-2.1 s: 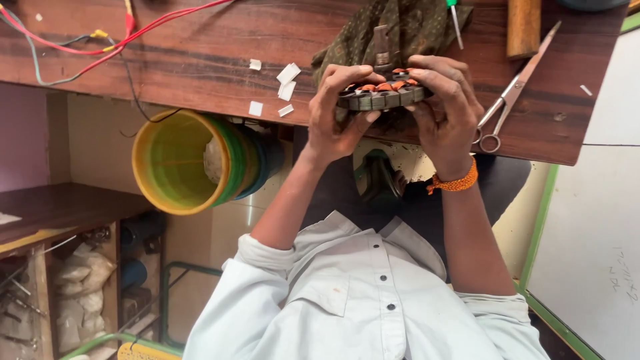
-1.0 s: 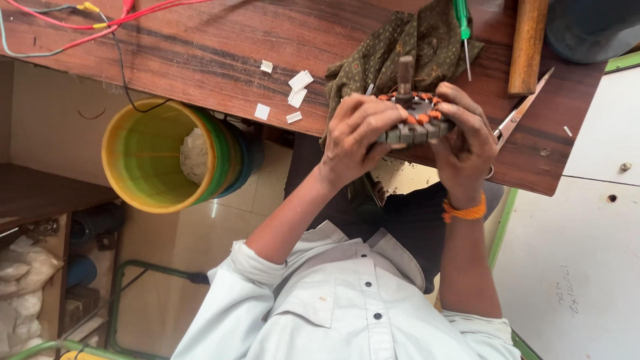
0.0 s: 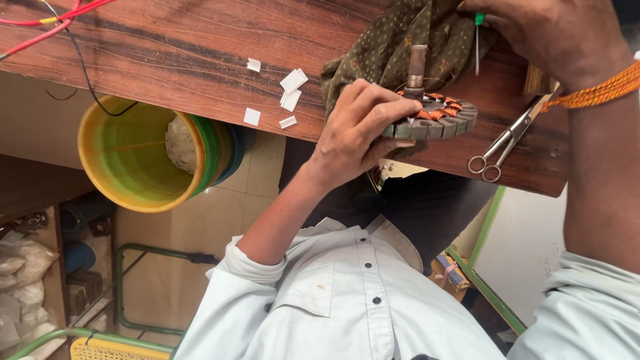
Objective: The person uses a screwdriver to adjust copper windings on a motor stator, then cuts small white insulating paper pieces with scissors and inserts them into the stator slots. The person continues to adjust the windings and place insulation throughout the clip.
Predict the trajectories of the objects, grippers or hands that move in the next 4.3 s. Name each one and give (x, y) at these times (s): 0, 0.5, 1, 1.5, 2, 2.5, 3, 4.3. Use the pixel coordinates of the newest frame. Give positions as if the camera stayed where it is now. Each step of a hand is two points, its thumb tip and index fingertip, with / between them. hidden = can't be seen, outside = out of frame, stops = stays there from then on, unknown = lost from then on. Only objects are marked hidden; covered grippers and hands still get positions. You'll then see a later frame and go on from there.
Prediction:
motor stator with copper windings: (424, 114) (414, 70) (411, 65) (410, 72) (417, 82) (410, 85) (398, 95) (415, 63)
green-handled screwdriver: (479, 20) outside (442, 107) (427, 111) (436, 121) (546, 158) (481, 74) (454, 123)
left hand: (407, 140)/(414, 103) (393, 77)/(404, 46) (391, 78)/(397, 50) (393, 87)/(398, 64) (400, 96)/(401, 75) (394, 99)/(401, 77) (390, 110)/(404, 71) (410, 81)/(399, 47)
right hand: (491, 12)/(482, 5) outside (443, 101)/(435, 71) (433, 120)/(426, 96) (430, 129)/(431, 105) (507, 115)/(510, 88) (438, 56)/(433, 39) (428, 108)/(435, 88)

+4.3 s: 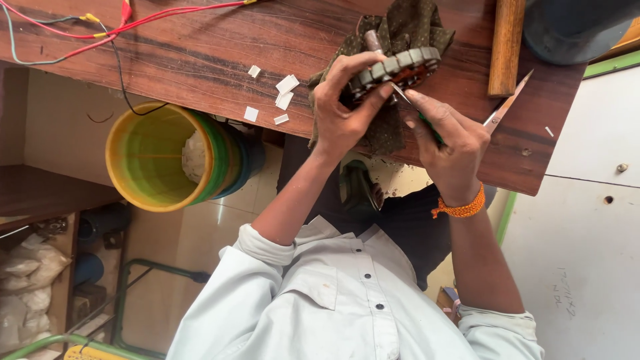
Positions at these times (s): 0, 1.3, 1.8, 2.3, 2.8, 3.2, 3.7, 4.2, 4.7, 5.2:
motor stator with copper windings: (394, 72) (421, 114) (423, 114) (390, 99) (381, 109) (380, 107) (382, 104) (378, 112) (406, 68) (425, 60)
green-handled screwdriver: (422, 116) (437, 175) (439, 167) (444, 130) (424, 122) (431, 116) (430, 113) (424, 115) (440, 88) (454, 84)
left hand: (391, 88)/(380, 59) (427, 160)/(423, 103) (423, 163)/(420, 98) (389, 117)/(389, 89) (372, 112)/(368, 97) (374, 121)/(375, 87) (372, 119)/(381, 87) (366, 125)/(370, 102) (396, 90)/(405, 42) (421, 81)/(426, 39)
right hand: (409, 113)/(413, 94) (429, 163)/(442, 145) (434, 163)/(448, 148) (415, 126)/(441, 92) (390, 111)/(411, 92) (394, 110)/(410, 88) (395, 109)/(414, 93) (387, 112)/(408, 96) (445, 95)/(444, 75) (462, 90)/(455, 74)

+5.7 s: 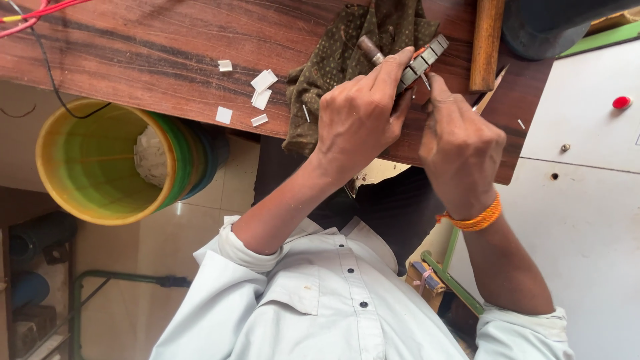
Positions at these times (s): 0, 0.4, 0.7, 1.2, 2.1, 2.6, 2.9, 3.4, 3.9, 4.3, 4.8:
motor stator with copper windings: (416, 66) (418, 69) (431, 82) (409, 81) (397, 93) (401, 99) (403, 67) (349, 95) (352, 106) (346, 112) (356, 129)
green-handled screwdriver: (428, 86) (425, 87) (439, 101) (418, 111) (402, 115) (377, 170) (366, 194) (415, 222) (413, 127) (394, 120) (400, 146)
left hand: (407, 91)/(408, 43) (402, 97)/(401, 50) (413, 102)/(422, 64) (399, 95)/(416, 61) (386, 109)/(406, 75) (383, 130)/(412, 113) (379, 78)/outside (327, 103)/(317, 29) (330, 118)/(346, 93) (336, 125)/(333, 102) (353, 139)/(346, 110)
right hand: (438, 106)/(437, 72) (437, 115)/(436, 77) (444, 122)/(445, 94) (414, 115)/(416, 108) (405, 125)/(409, 106) (396, 146)/(404, 130) (375, 187)/(368, 171) (420, 207)/(420, 198) (378, 131)/(394, 86) (361, 124)/(369, 96) (363, 129)/(381, 112)

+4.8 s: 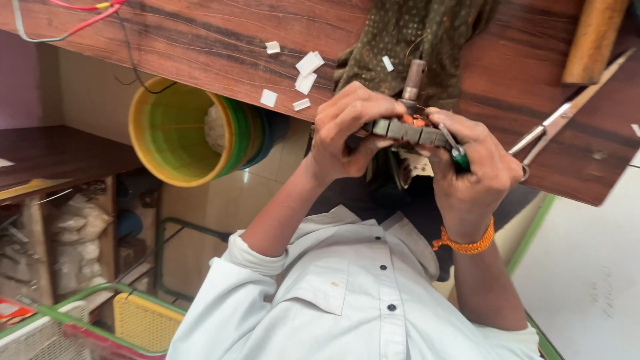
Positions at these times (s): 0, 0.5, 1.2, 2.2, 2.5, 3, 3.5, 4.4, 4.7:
motor stator with copper windings: (406, 128) (443, 52) (356, 58) (420, 60) (428, 65) (433, 64) stops
green-handled screwdriver: (457, 152) (465, 140) (498, 157) (589, 137) (547, 89) (562, 71) (552, 70) (526, 97) (576, 94)
left hand: (400, 140)/(397, 106) (453, 134)/(417, 63) (358, 71)/(346, 41) (417, 62)/(421, 36) (418, 67)/(431, 39) (420, 67)/(441, 38) (416, 67)/(448, 42) stops
right hand: (415, 128)/(440, 110) (474, 134)/(444, 95) (462, 152)/(515, 118) (530, 130)/outside (519, 84)/outside (538, 74)/outside (527, 73)/outside (506, 77)/outside (568, 88)/outside

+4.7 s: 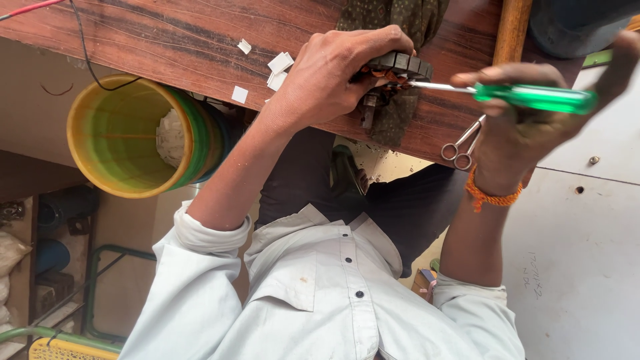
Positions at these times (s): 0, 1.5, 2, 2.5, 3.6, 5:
motor stator with copper windings: (390, 72) (397, 76) (414, 77) (433, 82) (439, 68) (403, 62)
green-handled screwdriver: (500, 94) (462, 132) (467, 114) (493, 98) (511, 139) (525, 102)
left hand: (377, 72)/(404, 47) (398, 85)/(414, 43) (399, 75)/(431, 49) (416, 75)/(440, 59) (416, 63)/(452, 37) (397, 74)/(414, 32)
right hand: (494, 89)/(621, 46) (482, 121)/(462, 112) (448, 108)/(454, 90) (473, 95)/(481, 86) (518, 115)/(514, 108) (524, 100)/outside

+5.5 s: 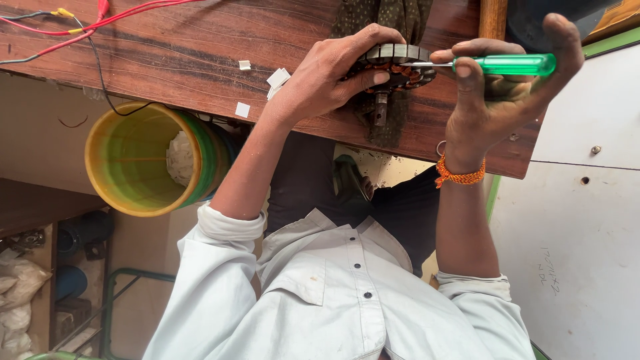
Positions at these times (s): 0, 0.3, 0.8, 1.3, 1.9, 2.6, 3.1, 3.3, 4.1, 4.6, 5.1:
motor stator with copper windings: (390, 66) (391, 66) (390, 67) (394, 67) (391, 59) (387, 67) (384, 66) (384, 57) (370, 63) (368, 76) (361, 83)
green-handled screwdriver: (480, 65) (480, 35) (467, 65) (462, 50) (472, 56) (484, 71) (454, 74) (447, 85) (436, 68) (449, 94) (431, 91)
left hand: (391, 80)/(402, 38) (391, 78)/(403, 37) (396, 80)/(406, 38) (395, 83)/(403, 46) (394, 71)/(402, 31) (382, 85)/(392, 44) (385, 77)/(393, 45) (382, 69)/(385, 34) (370, 74)/(369, 46) (368, 85)/(371, 57) (364, 92)/(369, 66)
right hand: (461, 60)/(558, 24) (467, 39)/outside (440, 63)/(489, 26) (431, 47)/(481, 12) (453, 55)/(507, 30) (479, 71)/(530, 42) (425, 76)/(472, 47) (420, 84)/(464, 67) (446, 65)/(471, 49) (463, 91)/(498, 67) (433, 94)/(466, 70)

